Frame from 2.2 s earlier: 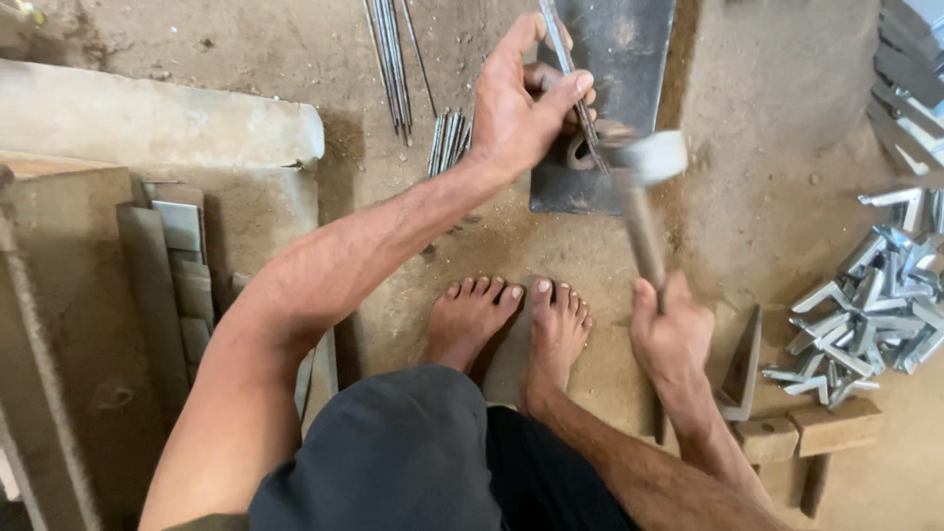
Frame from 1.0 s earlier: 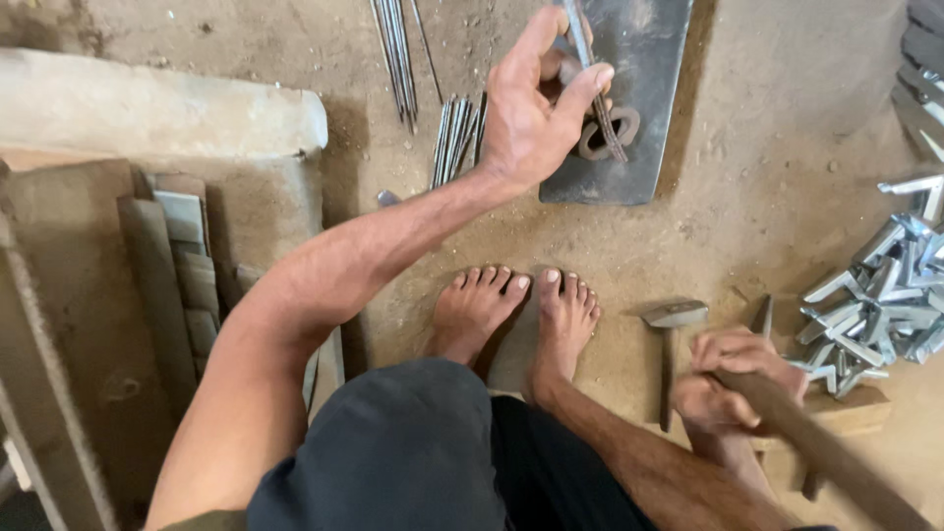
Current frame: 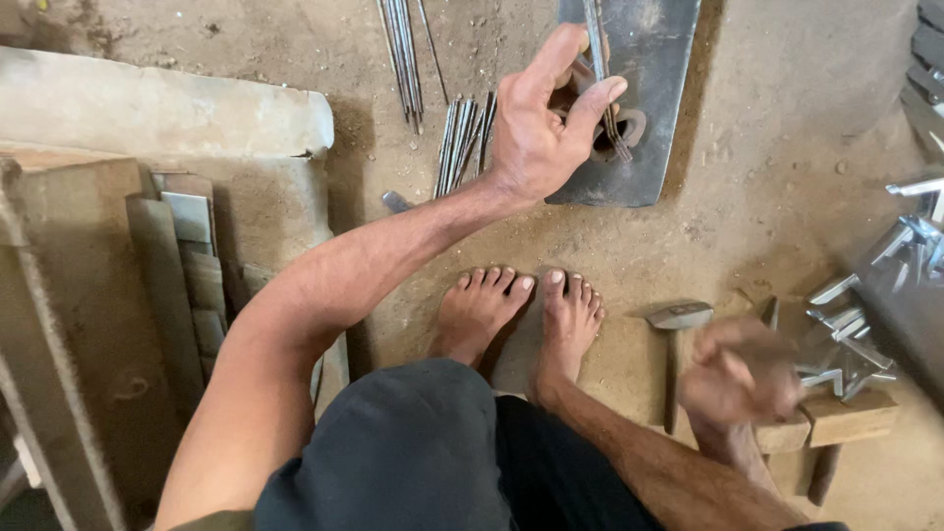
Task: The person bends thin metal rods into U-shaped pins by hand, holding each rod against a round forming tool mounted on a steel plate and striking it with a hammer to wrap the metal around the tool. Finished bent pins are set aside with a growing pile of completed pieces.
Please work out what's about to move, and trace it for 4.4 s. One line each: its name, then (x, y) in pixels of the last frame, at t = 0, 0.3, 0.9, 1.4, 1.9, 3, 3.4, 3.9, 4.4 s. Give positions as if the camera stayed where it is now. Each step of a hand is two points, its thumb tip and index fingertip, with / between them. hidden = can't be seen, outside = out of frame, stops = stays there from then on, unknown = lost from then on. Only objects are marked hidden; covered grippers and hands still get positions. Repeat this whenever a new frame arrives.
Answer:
wooden-handled hammer: (878, 336) (862, 322) (671, 226) (704, 226) (708, 176) (773, 228) (786, 219) (644, 161) (658, 173)
bunch of thin metal rods: (602, 71) (605, 75) (611, 79) (606, 52) outside (622, 11) (621, 8) outside outside
left hand: (617, 82)/(604, 49) (618, 87)/(601, 61) (623, 90)/(610, 55) (613, 52)/(600, 42) outside/(593, 0) outside outside outside/(598, 6) outside/(589, 2)
right hand: (677, 312)/(688, 301) (694, 316)/(706, 312) (675, 292)/(685, 298) (693, 286)/(700, 289) (676, 253)/(722, 219) (691, 278)/(743, 268) (694, 293)/(749, 282) (640, 254)/(675, 221) (647, 266)/(683, 234)

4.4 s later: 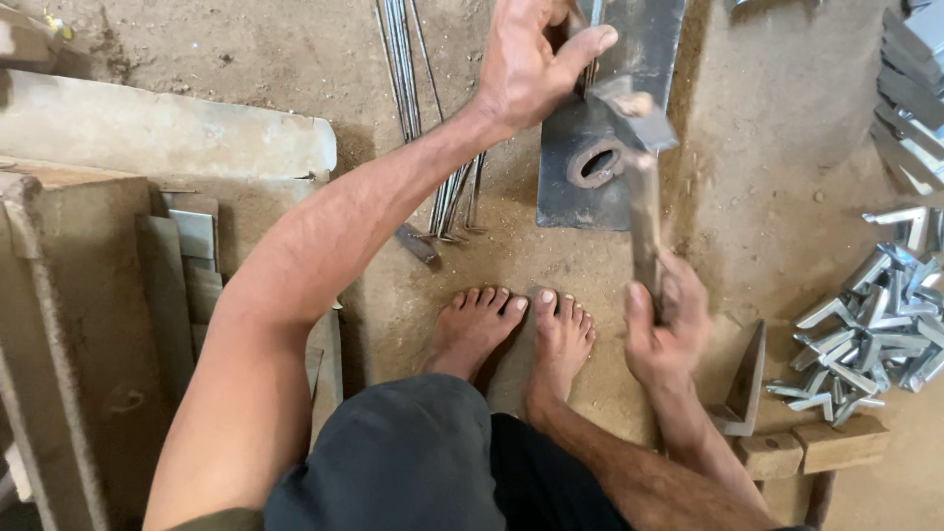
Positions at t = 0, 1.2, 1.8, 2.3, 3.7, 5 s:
wooden-handled hammer: (643, 199) (724, 260) (694, 250) stops
bunch of thin metal rods: (594, 32) (568, 60) (448, 168) hidden hidden hidden
left hand: (609, 34)/(577, 43) (575, 48)/(549, 55) (425, 180)/(430, 145) (375, 57)/(364, 63) (363, 35)/(354, 33) (372, 19)/outside
right hand: (635, 288)/(668, 258) (686, 314)/(725, 299) (677, 301)/(705, 289) stops

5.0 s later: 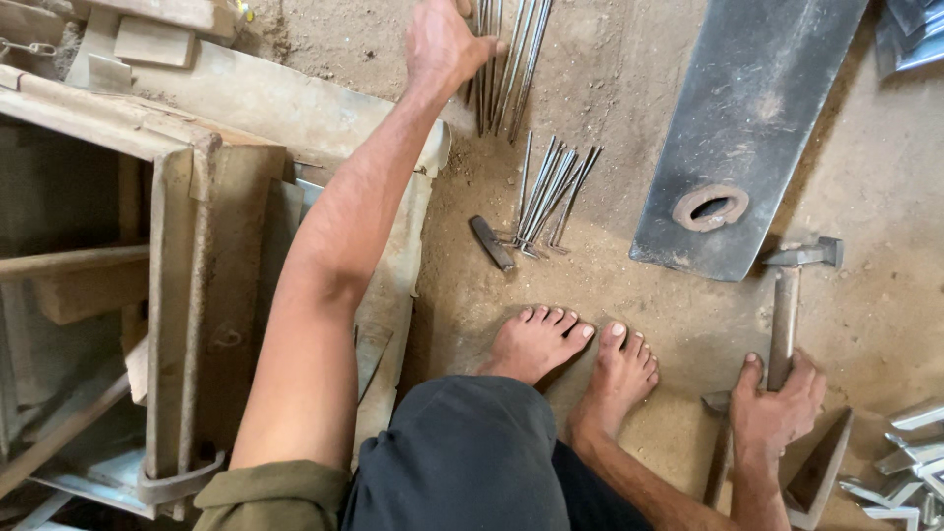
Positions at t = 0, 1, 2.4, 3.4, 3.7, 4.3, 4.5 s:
wooden-handled hammer: (785, 317) (784, 316) (746, 324) (807, 381) (870, 459) (872, 504) (761, 301)
left hand: (502, 35)/(466, 12) (513, 42)/(499, 33) (695, 143)/(697, 128) (697, 147)/(700, 133) (700, 149)/(701, 136) (708, 156)/(705, 145) (714, 155)/(712, 147)
right hand: (752, 364)/(791, 360) (751, 359)/(791, 357) (727, 373)/(736, 378) (755, 391)/(754, 390) (777, 400)/(770, 394) (748, 376)/(757, 387) (750, 375)/(756, 393)

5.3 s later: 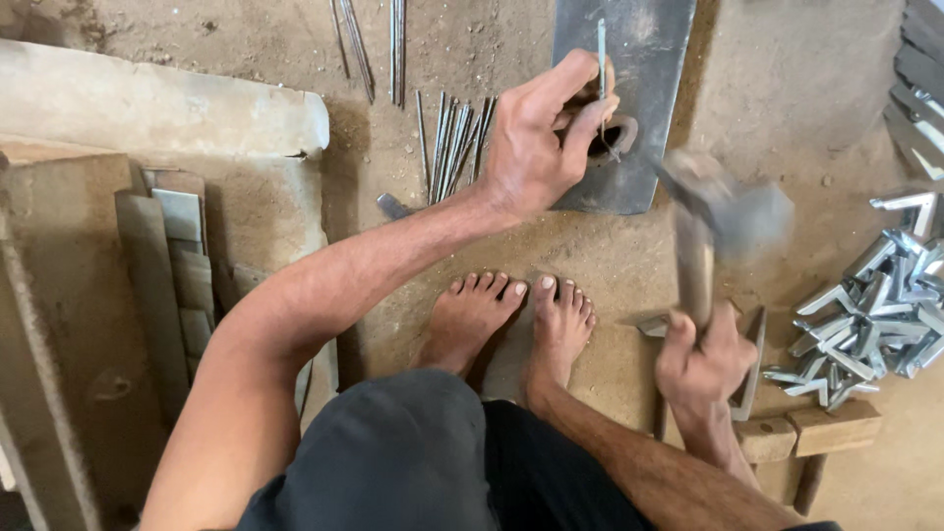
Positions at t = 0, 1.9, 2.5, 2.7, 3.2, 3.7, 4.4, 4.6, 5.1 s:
wooden-handled hammer: (696, 258) (692, 170) (689, 236) stops
single thin metal rod: (603, 89) (607, 17) (462, 155) hidden hidden hidden hidden hidden hidden
bunch of thin metal rods: (358, 44) (358, 44) (358, 44) (358, 44) (358, 44) (342, 19) (350, 8) (350, 12) outside
left hand: (611, 97)/(603, 88) outside (463, 160)/(459, 141) (426, 44)/(395, 31) outside outside outside outside outside
right hand: (675, 302)/(685, 306) (675, 247)/(716, 219) (675, 281)/(702, 274) (670, 283)/(700, 271) stops

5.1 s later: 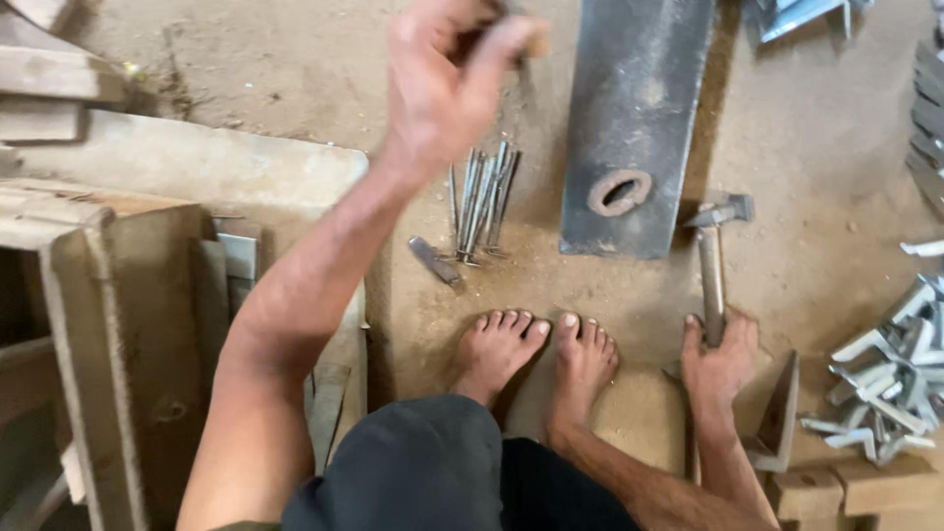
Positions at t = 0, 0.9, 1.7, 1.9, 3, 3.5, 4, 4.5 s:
wooden-handled hammer: (711, 273) (720, 294) (722, 289) (730, 315) (686, 265) (854, 516) (684, 271) (869, 451)
bunch of thin metal rods: (516, 44) (630, 174) (601, 140) stops
left hand: (510, 37)/(518, 33) (639, 189)/(640, 163) (606, 126)/(593, 103) (606, 125)/(592, 106) (610, 126)/(594, 115) (608, 131)/(591, 118) (610, 133)/(592, 124) (611, 136)/(597, 126)
right hand: (692, 321)/(721, 311) (623, 262)/(603, 272) (716, 348)/(730, 344) (693, 365)/(700, 370) (701, 349)/(704, 361) (722, 411)/(719, 396) (707, 350)/(716, 344) (723, 392)/(720, 381)

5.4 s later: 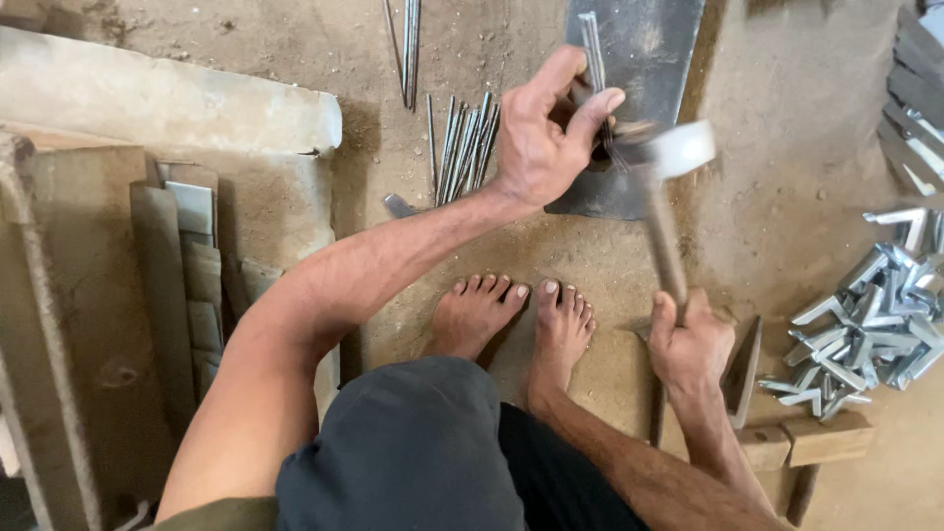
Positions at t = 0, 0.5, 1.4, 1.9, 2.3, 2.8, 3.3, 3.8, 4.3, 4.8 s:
wooden-handled hammer: (664, 236) (804, 385) (807, 303) (772, 277) (699, 174) (677, 161) (728, 209) (710, 246) stops
bunch of thin metal rods: (600, 91) (603, 101) (597, 71) (620, 24) (633, 17) (632, 11) (630, 18) (614, 284) (586, 247) (589, 240)
left hand: (612, 90)/(594, 87) (616, 99)/(592, 99) (612, 76)/(594, 86) outside/(609, 1) (658, 5)/(616, 14) (655, 3)/(620, 11) (650, 5)/(636, 3) (614, 228)/(609, 226) (577, 243)/(603, 200) (601, 238)/(621, 226)
right hand: (676, 309)/(684, 317) (685, 321)/(679, 314) (725, 345)/(714, 345) (709, 310)/(728, 314) (672, 262)/(715, 237) (664, 258)/(704, 238) (688, 276)/(729, 264) (640, 316)/(593, 304) (564, 302)/(555, 309) (569, 294)/(567, 290)

